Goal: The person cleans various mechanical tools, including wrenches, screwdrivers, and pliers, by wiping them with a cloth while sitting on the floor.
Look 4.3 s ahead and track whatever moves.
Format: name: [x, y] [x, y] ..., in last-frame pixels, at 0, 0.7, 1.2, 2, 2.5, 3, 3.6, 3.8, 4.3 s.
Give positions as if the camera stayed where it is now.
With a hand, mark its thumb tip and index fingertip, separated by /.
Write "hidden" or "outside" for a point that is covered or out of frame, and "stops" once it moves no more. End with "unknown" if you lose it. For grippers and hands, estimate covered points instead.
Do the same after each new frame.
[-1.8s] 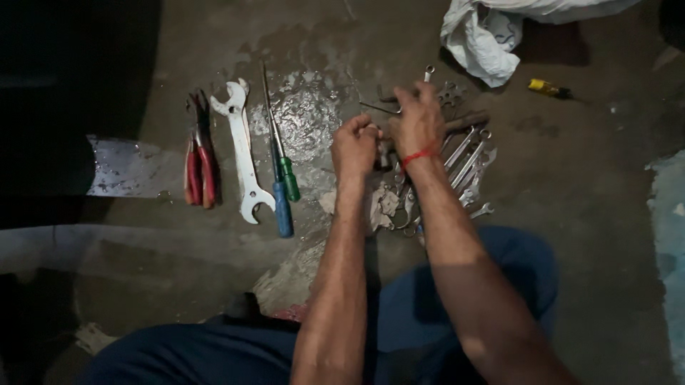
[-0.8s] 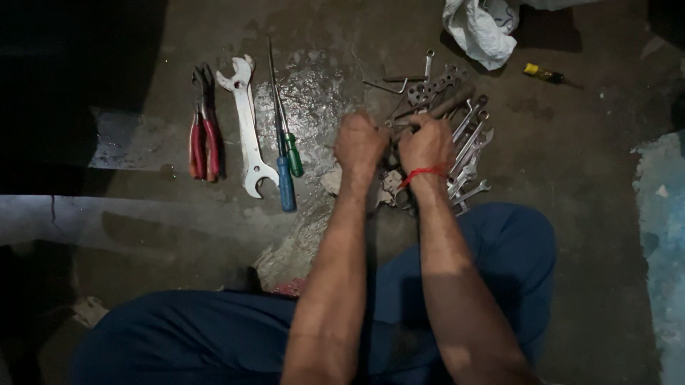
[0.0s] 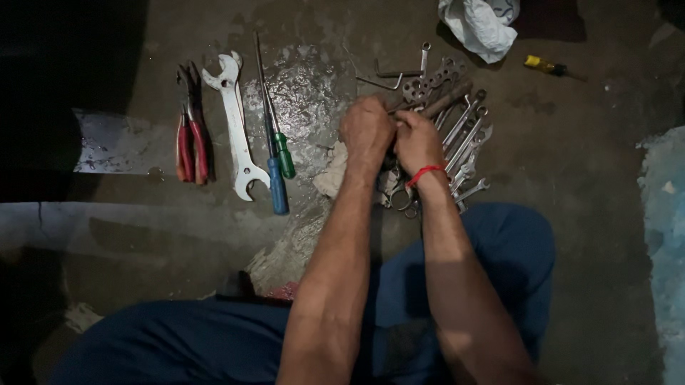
left hand: [382, 110]/[378, 110] [393, 102]/[382, 101] [394, 98]/[392, 95] [401, 120]/[403, 111] [480, 80]/[497, 51] [412, 110]/[413, 95] [384, 95]/[384, 86] [382, 94]/[380, 84] [377, 98]/[377, 90]
right hand: [403, 126]/[398, 117] [400, 116]/[400, 109] [399, 111]/[395, 100] [408, 121]/[405, 115] [514, 103]/[504, 93] [421, 116]/[423, 103] [397, 101]/[402, 88] [395, 102]/[393, 88] [418, 102]/[417, 78]

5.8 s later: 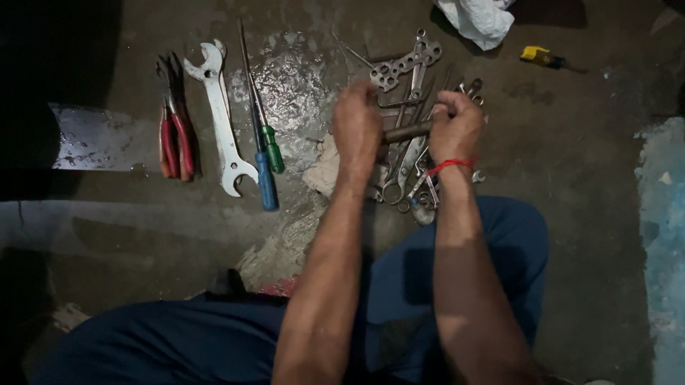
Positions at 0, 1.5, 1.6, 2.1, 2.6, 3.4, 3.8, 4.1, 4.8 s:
long silver pliers with curved jaws: [407, 163] [407, 163] hidden hidden hidden [397, 179] [370, 163] [339, 112] [295, 130]
hammer with wooden handle: [420, 129] [406, 154] stops
left hand: [364, 100]/[373, 89] [389, 150]/[379, 147] [391, 147]/[388, 143] [389, 150]/[385, 145] [392, 153]/[394, 136] [397, 142]/[401, 126] [367, 161]/[377, 117] [356, 130]/[368, 121] [296, 96]/[320, 91]
right hand: [440, 107]/[441, 95] [424, 124]/[430, 109] [428, 135]/[432, 132] [417, 145]/[425, 142] [409, 141]/[425, 142] [402, 145]/[410, 139] [399, 125]/[389, 123] [371, 98]/[365, 94] [349, 116]/[330, 128]

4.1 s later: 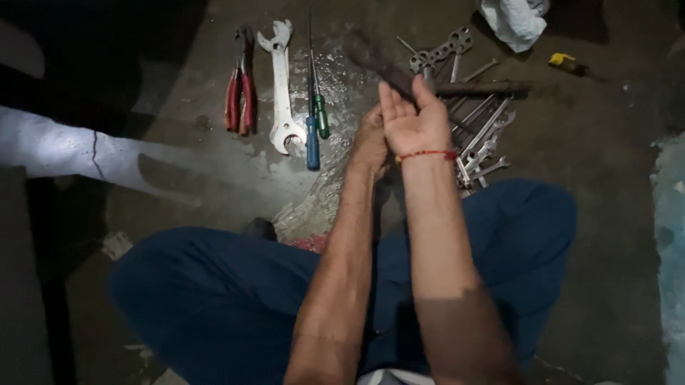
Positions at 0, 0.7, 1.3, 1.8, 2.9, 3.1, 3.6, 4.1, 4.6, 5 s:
long silver pliers with curved jaws: [394, 77] [360, 85] [363, 83] [361, 97] [403, 113] [401, 111] [390, 104] [385, 73] [360, 67] [353, 55]
crumpled beige cloth: [377, 138] [377, 138] [377, 138] [377, 138] [406, 59] [405, 59] [457, 55] [413, 106] [392, 88] [390, 132]
left hand: [397, 107]/[408, 100] [352, 67]/[371, 68] [368, 72]/[376, 78] [371, 93]/[372, 92] [403, 121]/[405, 105] [406, 124]/[404, 102] [395, 113]/[395, 99] [388, 82]/[390, 78] [374, 63]/[372, 58] [350, 52]/[348, 53]
right hand: [415, 78]/[409, 75] [397, 88]/[378, 98] [379, 108]/[382, 100] [375, 122]/[383, 109] [394, 75]/[410, 36] [408, 63]/[413, 29] [472, 37]/[483, 18] [408, 103]/[406, 78] [381, 113]/[391, 79] [375, 131]/[384, 108]

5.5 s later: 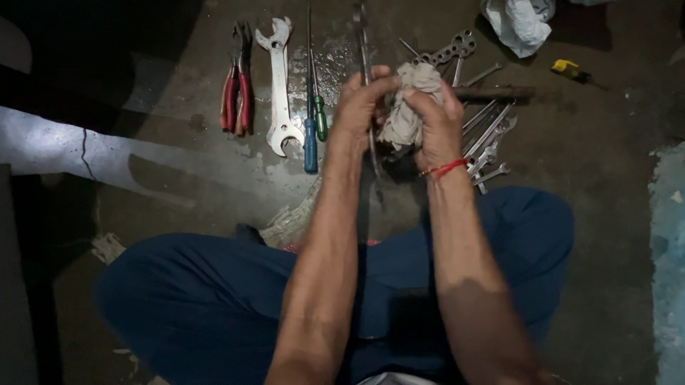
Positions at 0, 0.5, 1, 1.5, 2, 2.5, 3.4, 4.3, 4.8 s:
long silver pliers with curved jaws: [367, 91] [376, 100] [385, 105] [393, 109] [391, 108] [401, 108] [397, 110] [405, 115] [394, 111]
crumpled beige cloth: [410, 102] [403, 80] [397, 78] [402, 45] [438, 37] [436, 76] [423, 41] [499, 43] [437, 64]
left hand: [391, 85]/[388, 76] [384, 87]/[378, 78] [384, 105]/[386, 81] [395, 113]/[390, 93] [395, 117]/[396, 100] [402, 120]/[400, 99] [404, 114]/[396, 94] [396, 131]/[395, 117] [392, 109]/[395, 98]
right hand: [410, 95]/[411, 76] [392, 80]/[398, 53] [390, 81]/[395, 47] [398, 61]/[400, 22] [447, 19]/outside [447, 49]/[430, 46] [422, 59]/[428, 24] [538, 9]/outside [445, 48]/[450, 32]

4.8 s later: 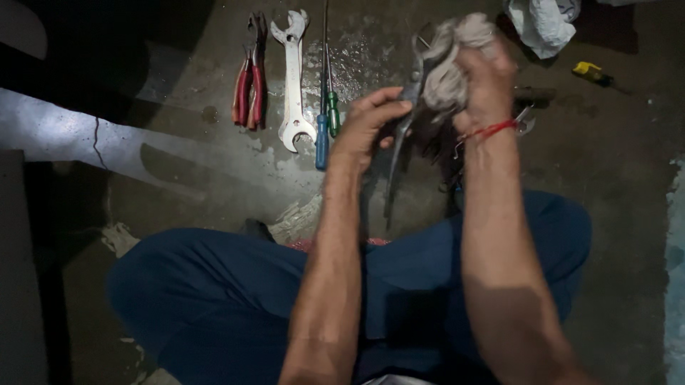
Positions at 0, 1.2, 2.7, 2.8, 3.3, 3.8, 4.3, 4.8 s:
long silver pliers with curved jaws: [408, 109] [357, 59] [372, 83] [372, 85] [335, 94] [378, 91] [388, 96] [393, 99]
crumpled beige cloth: [455, 62] [420, 84] [410, 81] [412, 81] [428, 83] [400, 57] [407, 38] [450, 27]
left hand: [406, 107]/[410, 95] [357, 51]/[346, 50] [382, 69]/[391, 84] [382, 65]/[393, 73] [328, 77]/[336, 69] [383, 83]/[394, 71] [392, 98]/[401, 91] [394, 88]/[402, 92]
right hand: [464, 45]/[470, 29] [411, 105]/[426, 67] [393, 90]/[405, 54] [400, 86]/[412, 52] [423, 84]/[434, 49] [389, 79]/[392, 36] [399, 64]/[405, 17] [439, 26]/outside

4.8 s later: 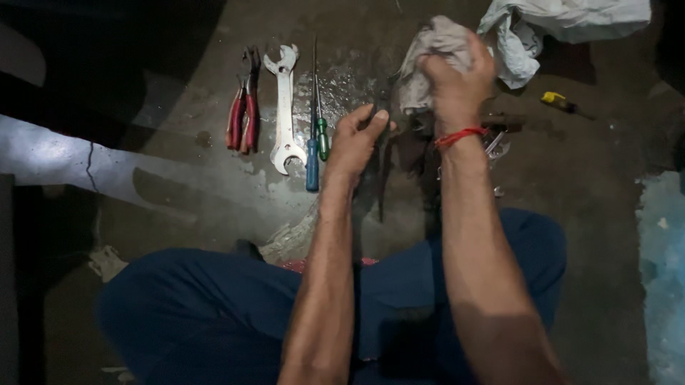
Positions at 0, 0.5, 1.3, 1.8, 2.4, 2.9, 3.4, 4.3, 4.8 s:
long silver pliers with curved jaws: [383, 123] [377, 115] [356, 93] [331, 76] [368, 124] [375, 123] [385, 120] [396, 123] [372, 135]
crumpled beige cloth: [433, 60] [408, 112] [379, 122] [388, 163] [407, 113] [398, 86] [413, 68] [447, 83] [402, 107]
left hand: [385, 113]/[392, 116] [391, 100]/[384, 82] [359, 82]/[362, 77] [319, 59]/[324, 58] [379, 100]/[369, 92] [376, 105]/[388, 107] [388, 114]/[391, 115] [394, 115]/[401, 108] [367, 100]/[377, 93]
right hand: [424, 59]/[437, 30] [398, 110]/[401, 89] [372, 140]/[375, 108] [383, 164]/[384, 141] [397, 115]/[401, 86] [387, 100]/[392, 73] [403, 76]/[408, 47] [452, 71]/[453, 53] [411, 103]/[413, 80]

